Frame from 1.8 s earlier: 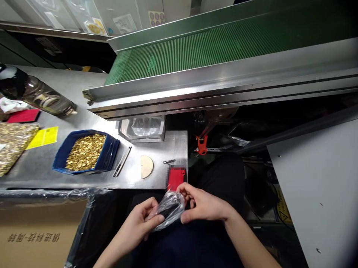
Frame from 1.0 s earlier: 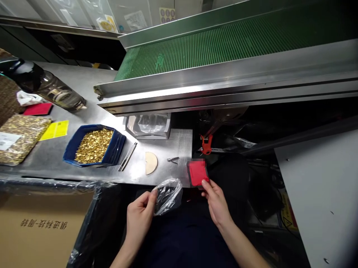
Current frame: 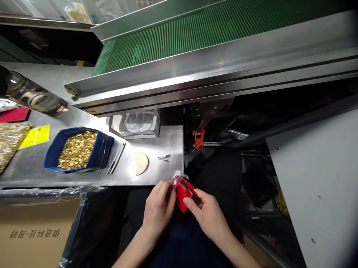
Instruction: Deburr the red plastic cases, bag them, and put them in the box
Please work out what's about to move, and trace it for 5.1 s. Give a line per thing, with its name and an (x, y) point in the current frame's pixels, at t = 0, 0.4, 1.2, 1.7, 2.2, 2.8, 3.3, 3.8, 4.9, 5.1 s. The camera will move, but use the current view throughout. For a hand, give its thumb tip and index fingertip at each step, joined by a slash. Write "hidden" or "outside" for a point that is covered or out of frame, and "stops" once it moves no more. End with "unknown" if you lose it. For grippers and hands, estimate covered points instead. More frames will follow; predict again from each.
red plastic case with black trim: (184, 194) (182, 202) (162, 207) (164, 207) (167, 206) (167, 206) (162, 212) (156, 202) (167, 199) (167, 201)
clear plastic bag: (178, 181) (177, 192) (161, 195) (164, 196) (166, 200) (167, 202) (161, 212) (156, 206) (168, 200) (170, 202)
left hand: (174, 189)/(176, 189) (182, 201)/(183, 206) (154, 196)/(152, 202) (151, 204)/(152, 202) (153, 211)/(155, 209) (153, 214)/(153, 218) (148, 214)/(148, 206) (139, 210)/(141, 208) (164, 204)/(166, 202) (162, 204)/(167, 198)
right hand: (185, 197)/(185, 202) (183, 204)/(186, 212) (171, 203)/(175, 195) (178, 197)/(174, 193) (183, 202)/(180, 202) (184, 204)/(187, 209) (185, 207)/(189, 219) (180, 206)/(188, 216) (168, 214)/(161, 205) (171, 209)/(164, 196)

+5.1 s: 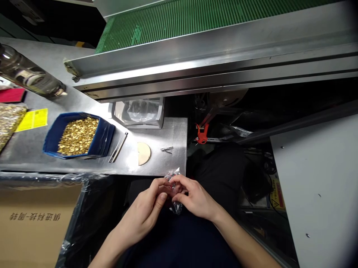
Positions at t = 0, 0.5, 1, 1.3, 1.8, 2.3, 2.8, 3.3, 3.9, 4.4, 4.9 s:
red plastic case with black trim: (171, 191) (176, 192) (176, 191) (177, 190) (172, 194) (165, 184) (178, 198) (176, 210) (180, 195) (176, 191) (171, 190)
clear plastic bag: (173, 192) (179, 190) (180, 188) (178, 189) (170, 194) (165, 185) (178, 193) (175, 208) (179, 195) (176, 189) (170, 195)
left hand: (166, 194)/(171, 188) (180, 203)/(175, 174) (180, 201)/(180, 179) (181, 205)/(177, 171) (167, 176)/(177, 186) (173, 197)/(159, 163) (167, 214)/(196, 213) (160, 200)/(173, 173) (181, 213)/(180, 178) (178, 190)/(170, 169) (165, 205)/(165, 172)
right hand: (174, 199)/(167, 186) (178, 185)/(180, 183) (181, 203)/(182, 168) (180, 189)/(178, 190) (177, 207)/(170, 216) (176, 190)/(179, 190) (176, 188)/(178, 186) (189, 186)/(186, 194) (183, 196)/(183, 193) (182, 201)/(181, 193) (179, 187)/(179, 184)

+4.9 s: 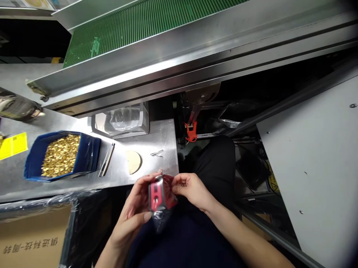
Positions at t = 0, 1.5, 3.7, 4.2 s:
red plastic case with black trim: (161, 195) (178, 207) (87, 222) (23, 261)
clear plastic bag: (161, 200) (181, 209) (87, 222) (23, 261)
left hand: (152, 213)/(152, 179) (174, 212)/(175, 205) (76, 220)/(77, 221) outside/(18, 200)
right hand: (170, 191)/(170, 188) (175, 192)/(175, 203) unknown

